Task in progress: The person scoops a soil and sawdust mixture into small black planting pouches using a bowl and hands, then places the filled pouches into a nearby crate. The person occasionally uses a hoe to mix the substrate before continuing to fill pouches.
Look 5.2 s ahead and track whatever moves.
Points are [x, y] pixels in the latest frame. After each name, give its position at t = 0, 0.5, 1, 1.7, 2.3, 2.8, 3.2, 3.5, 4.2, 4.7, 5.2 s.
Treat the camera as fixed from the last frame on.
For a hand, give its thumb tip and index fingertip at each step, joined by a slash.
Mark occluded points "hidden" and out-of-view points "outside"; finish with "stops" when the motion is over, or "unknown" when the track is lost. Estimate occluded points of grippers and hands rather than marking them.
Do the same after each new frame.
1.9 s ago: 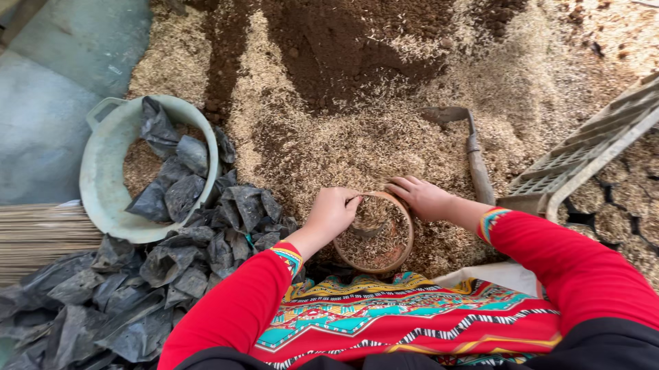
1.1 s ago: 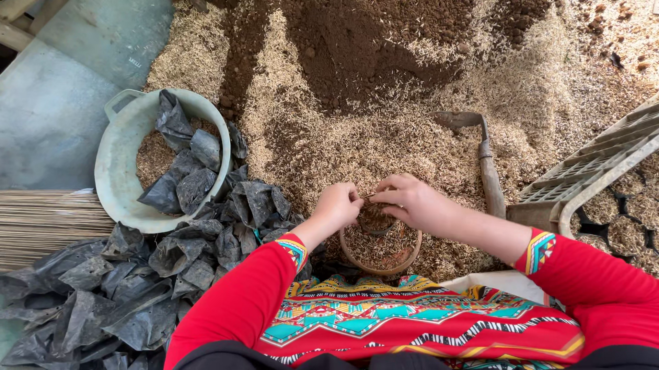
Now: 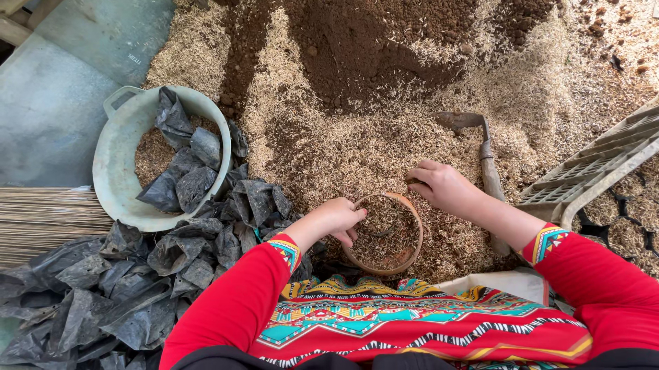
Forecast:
small black planting pouch: [379, 218] [378, 219] [374, 224] [377, 223] [378, 219] [381, 209] [408, 184] [461, 183] outside outside outside
left hand: [365, 211]/[355, 224] [363, 212]/[352, 224] [363, 219]/[358, 235] [360, 226]/[357, 237] [371, 204]/[357, 219] [373, 195]/[359, 206] [399, 156]/[383, 168] [435, 155]/[459, 166] [365, 188]/[372, 180] [363, 207]/[371, 200] [363, 215]/[369, 215]
right hand: [412, 187]/[408, 177] [417, 174]/[429, 174] [386, 233]/[373, 224] [394, 217]/[367, 210] [379, 199]/[379, 182] [380, 192]/[387, 197] [422, 167]/[424, 173] [492, 168]/[487, 182] outside outside outside

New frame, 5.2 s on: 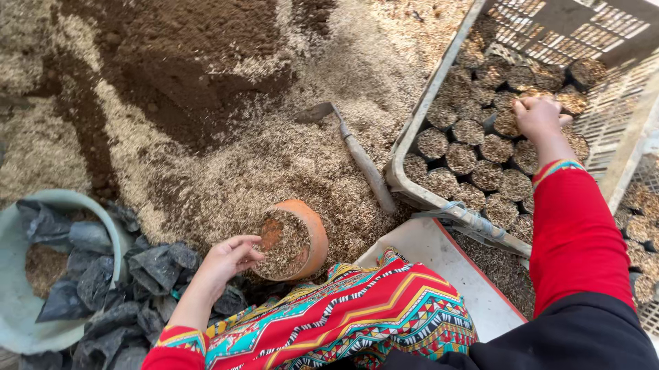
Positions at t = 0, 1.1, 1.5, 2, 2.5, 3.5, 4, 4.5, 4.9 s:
small black planting pouch: hidden [185, 266] [193, 256] [192, 248] [187, 274] [235, 236] [160, 248] [174, 259] [196, 261]
left hand: [249, 245]/[259, 241] [194, 283]/[187, 278] [207, 256]/[200, 259] [179, 242]/[178, 237] [170, 246]/[183, 242] [216, 257]/[221, 242] [154, 267]/[147, 243] [161, 277]/[160, 259] [181, 278]/[181, 253]
right hand: [517, 103]/[521, 100] [313, 228]/[304, 225] [258, 255]/[246, 254] [190, 250]/[197, 235] [192, 272]/[180, 267] [266, 226]/[254, 224] [212, 230]/[192, 238] [241, 258]/[221, 253] [250, 185]/[243, 174]

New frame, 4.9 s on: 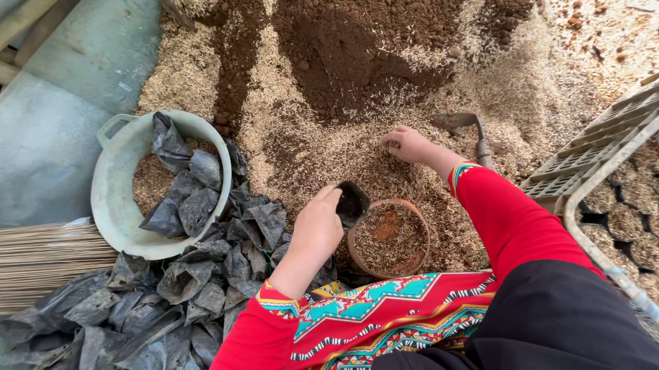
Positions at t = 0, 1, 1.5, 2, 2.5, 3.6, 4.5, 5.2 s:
small black planting pouch: [350, 205] [386, 236] [387, 232] [381, 228] [376, 217] [390, 228] [388, 225] [387, 230]
left hand: [332, 215]/[337, 192] [371, 234]/[383, 217] [372, 232]/[383, 212] [370, 227]/[376, 211] [372, 228]/[367, 217] [372, 234]/[379, 207] [368, 224]/[378, 208] [371, 230]/[378, 217]
right hand: [386, 152]/[380, 139] [365, 172]/[368, 161] [392, 195]/[393, 170] [384, 192]/[373, 183] [388, 234]/[375, 207] [415, 188]/[422, 182] [379, 201]/[377, 198] [401, 169]/[425, 144]

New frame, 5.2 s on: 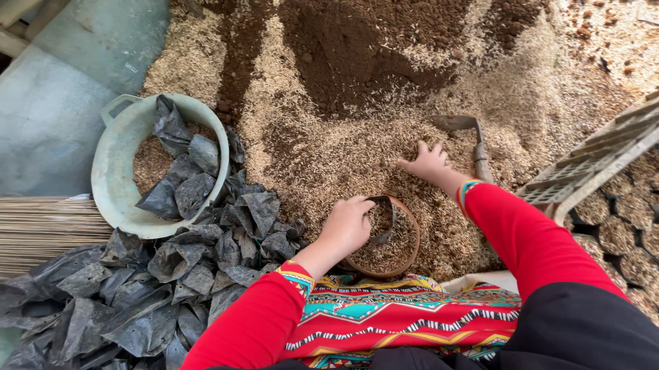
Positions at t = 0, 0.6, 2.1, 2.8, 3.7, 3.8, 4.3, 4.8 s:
left hand: [363, 219]/[371, 206] [362, 224]/[371, 200] [361, 219]/[366, 207] [359, 220]/[367, 200] [353, 215]/[360, 209] [353, 212]/[352, 201] [367, 233]/[363, 249] [360, 238]/[361, 251]
right hand: [398, 164]/[423, 141] [385, 194]/[389, 175] [367, 167]/[362, 148] [378, 226]/[362, 204] [405, 209]/[387, 195] [406, 228]/[392, 198] [398, 221]/[390, 205] [384, 244]/[367, 230]

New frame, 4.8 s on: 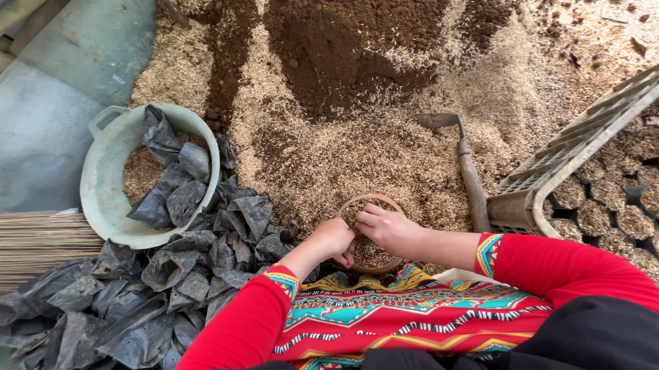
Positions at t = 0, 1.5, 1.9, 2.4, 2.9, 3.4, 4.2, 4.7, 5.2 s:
left hand: [350, 236]/[352, 248] [347, 230]/[348, 243] [348, 232]/[348, 243] [351, 231]/[347, 246] [344, 211]/[329, 220] [346, 209]/[332, 218] [350, 214]/[338, 218] [356, 220]/[341, 226] [346, 231]/[348, 239]
right hand: [373, 239]/[356, 226] [374, 222]/[361, 203] [373, 235]/[352, 222] [370, 226]/[360, 224] [392, 211]/[387, 201] [391, 180]/[393, 179] [411, 169]/[409, 173] [381, 188]/[377, 185] [366, 228]/[354, 217]

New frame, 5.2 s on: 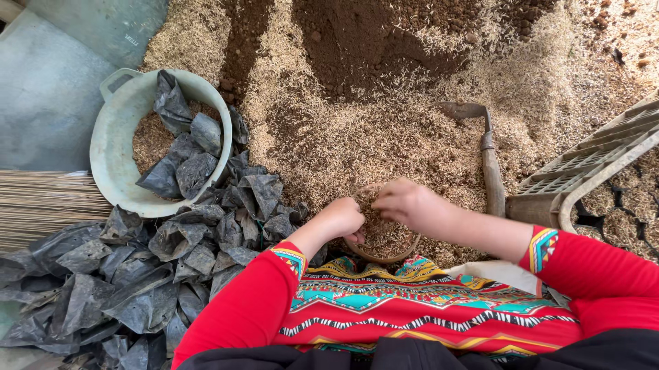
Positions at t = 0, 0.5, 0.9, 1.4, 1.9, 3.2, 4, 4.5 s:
left hand: [359, 218]/[360, 227] [364, 217]/[363, 228] [361, 217]/[360, 229] [361, 217]/[359, 229] [364, 218]/[367, 227] [373, 230]/[374, 221] [370, 205]/[366, 191] [365, 192]/[355, 205]
right hand: [383, 218]/[372, 206] [390, 227]/[378, 214] [401, 202]/[392, 189] [394, 223]/[368, 209] [393, 239]/[377, 223] [405, 218]/[389, 207] [387, 205]/[384, 186] [383, 192]/[390, 198]

